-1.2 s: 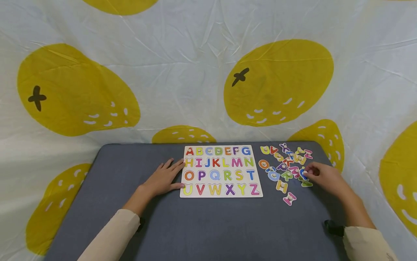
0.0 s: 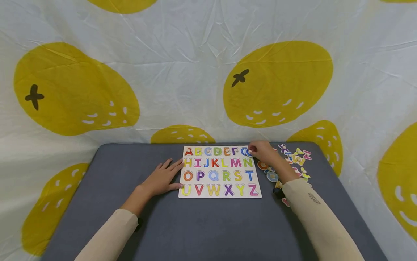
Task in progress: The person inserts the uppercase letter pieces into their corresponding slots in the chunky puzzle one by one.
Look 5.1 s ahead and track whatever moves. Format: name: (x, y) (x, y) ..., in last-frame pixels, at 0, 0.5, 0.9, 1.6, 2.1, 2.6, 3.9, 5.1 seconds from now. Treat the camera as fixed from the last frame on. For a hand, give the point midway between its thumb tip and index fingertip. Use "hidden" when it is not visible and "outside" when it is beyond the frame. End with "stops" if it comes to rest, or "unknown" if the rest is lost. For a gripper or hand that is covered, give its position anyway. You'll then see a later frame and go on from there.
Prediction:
right hand: (254, 153) (248, 152) (247, 151) (265, 150) (283, 152) (301, 155) (307, 173) (284, 185)

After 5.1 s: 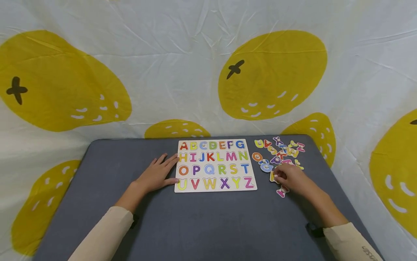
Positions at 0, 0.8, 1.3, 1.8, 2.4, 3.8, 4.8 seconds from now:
yellow letter H piece: (274, 177) (233, 161) (196, 158) (183, 157) stops
right hand: (279, 178) (237, 163) (199, 158) (186, 157) (186, 156) (269, 179) (283, 187)

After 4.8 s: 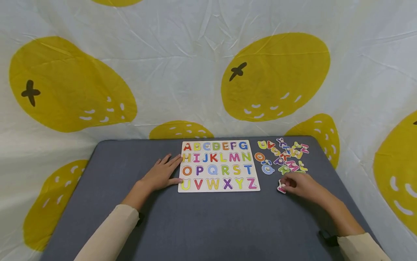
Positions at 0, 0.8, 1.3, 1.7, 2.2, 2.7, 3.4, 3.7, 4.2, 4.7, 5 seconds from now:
pink letter I piece: (283, 187) (245, 168) (218, 159) (205, 159) (196, 158) stops
right hand: (287, 188) (247, 168) (220, 160) (206, 158) (199, 158) (199, 157) (228, 156) (248, 156) (270, 162) (270, 163) (266, 160)

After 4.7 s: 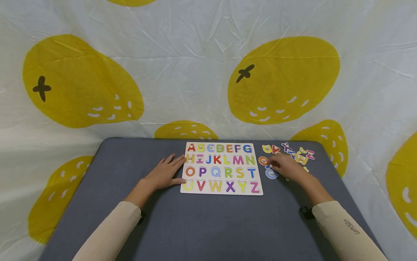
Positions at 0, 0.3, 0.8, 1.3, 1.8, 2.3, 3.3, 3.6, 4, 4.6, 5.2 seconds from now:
blue letter J piece: (269, 167) (265, 162) (242, 160) (220, 159) (210, 160) stops
red letter K piece: (289, 161) (289, 161) (289, 161) (289, 161) (289, 161) (289, 161) hidden hidden (289, 161) (286, 159) (258, 159)
right hand: (274, 167) (270, 164) (245, 162) (222, 160) (212, 160) (213, 159) (269, 157) (286, 159) (293, 162) (291, 159) (261, 159)

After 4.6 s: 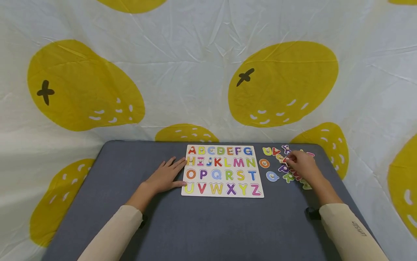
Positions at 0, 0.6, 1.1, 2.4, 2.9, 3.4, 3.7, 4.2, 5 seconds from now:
red letter K piece: (287, 161) (259, 161) (231, 161) (218, 161) stops
yellow-green letter L piece: (308, 175) (308, 175) (308, 175) (308, 175) (308, 175) (308, 175) (308, 175) (307, 174) (282, 165)
right hand: (291, 161) (261, 161) (234, 161) (231, 159) (261, 162) (293, 164) (307, 169) (310, 174) (286, 166)

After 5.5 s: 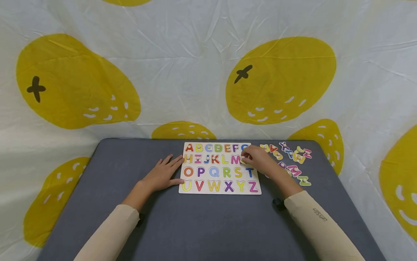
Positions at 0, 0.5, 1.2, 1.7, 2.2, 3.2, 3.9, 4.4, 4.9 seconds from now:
yellow-green letter L piece: (244, 159) (225, 160) stops
magenta letter M piece: (294, 170) (294, 170) (294, 170) (294, 170) (293, 171) (287, 165) (246, 159) (235, 159) (235, 159)
right hand: (246, 159) (227, 160) (230, 158) (262, 161) (293, 167) (293, 166) (249, 159) (238, 160) (239, 160)

